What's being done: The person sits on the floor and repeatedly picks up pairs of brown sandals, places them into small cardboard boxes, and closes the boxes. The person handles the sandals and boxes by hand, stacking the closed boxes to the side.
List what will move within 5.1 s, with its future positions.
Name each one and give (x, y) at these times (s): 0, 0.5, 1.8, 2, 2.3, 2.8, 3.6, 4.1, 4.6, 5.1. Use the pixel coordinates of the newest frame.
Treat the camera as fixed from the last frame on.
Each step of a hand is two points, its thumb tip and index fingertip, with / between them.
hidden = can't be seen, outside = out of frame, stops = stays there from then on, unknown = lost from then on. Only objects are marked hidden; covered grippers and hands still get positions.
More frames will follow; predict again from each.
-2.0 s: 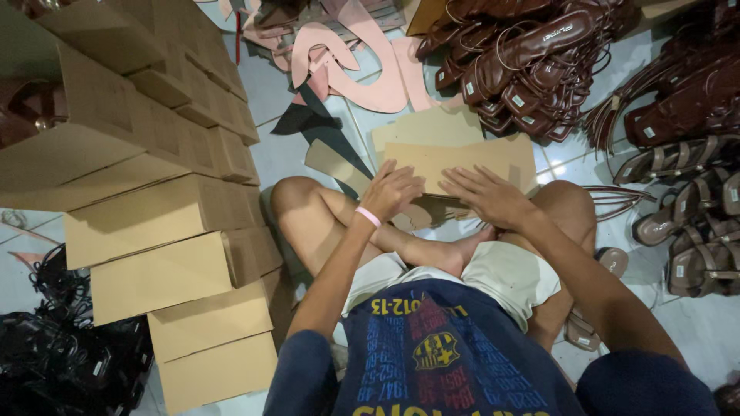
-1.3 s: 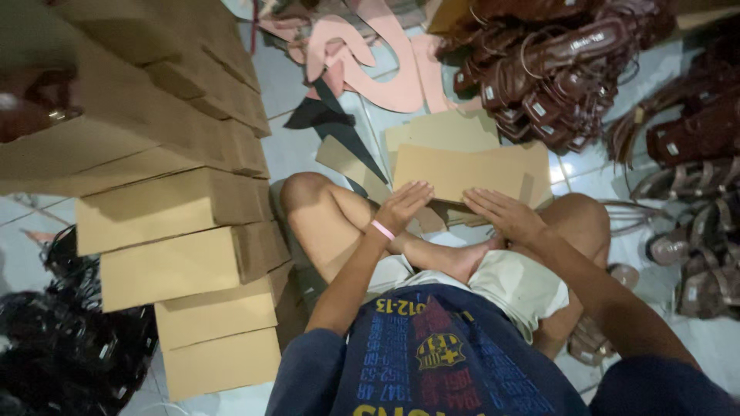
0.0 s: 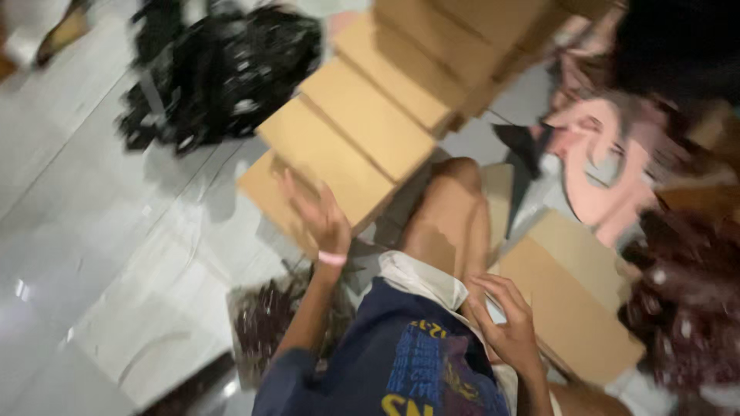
cardboard shoe box with flaps: (564, 310) (606, 319) (624, 340) (628, 345) (611, 341) (598, 334) (564, 309) (610, 319) stops
left hand: (334, 187)/(308, 176) (534, 296)/(548, 311) (585, 303)/(601, 298) (589, 302)/(603, 290) (573, 301)/(596, 288) (564, 299)/(574, 288) (544, 240)/(532, 231) outside outside outside
right hand: (473, 301)/(477, 281) (536, 358)/(543, 343) (621, 361)/(630, 360) (646, 389)/(666, 392) (599, 371)/(618, 368) (605, 361)/(647, 365) (564, 377)/(602, 376) outside outside outside

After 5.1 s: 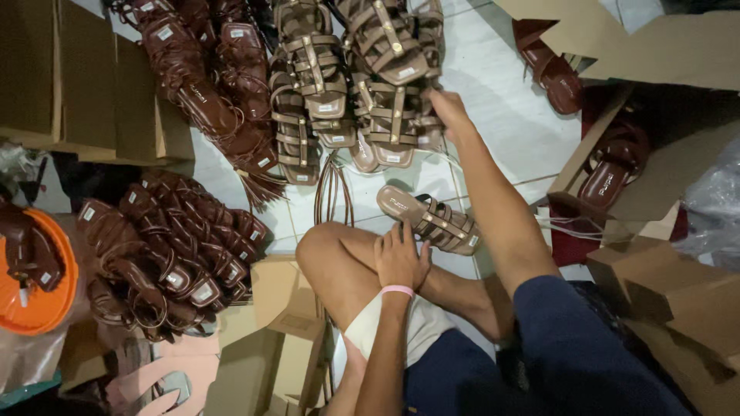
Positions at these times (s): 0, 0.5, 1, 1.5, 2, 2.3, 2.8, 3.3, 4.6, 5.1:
cardboard shoe box with flaps: (272, 364) (272, 364) (272, 364) (272, 364) (272, 364) (272, 364) (272, 364) (272, 364) (253, 392) (249, 395)
brown studded strappy sandal: (428, 98) (472, 212) outside outside outside outside outside outside outside outside
brown studded strappy sandal: (429, 72) (492, 184) (326, 363) outside (307, 369) (339, 271) (309, 339) (262, 403) (263, 408) (255, 410)
left hand: (428, 244)/(405, 220) (412, 274)/(396, 246) outside outside outside outside outside outside outside outside
right hand: (429, 93)/(424, 98) (486, 214)/(476, 205) (350, 300)/(334, 286) (323, 370)/(313, 353) (316, 292)/(331, 298) (337, 234)/(341, 241) (343, 303)/(330, 298) (282, 396)/(255, 412) (300, 364)/(271, 360) (289, 373)/(255, 356)

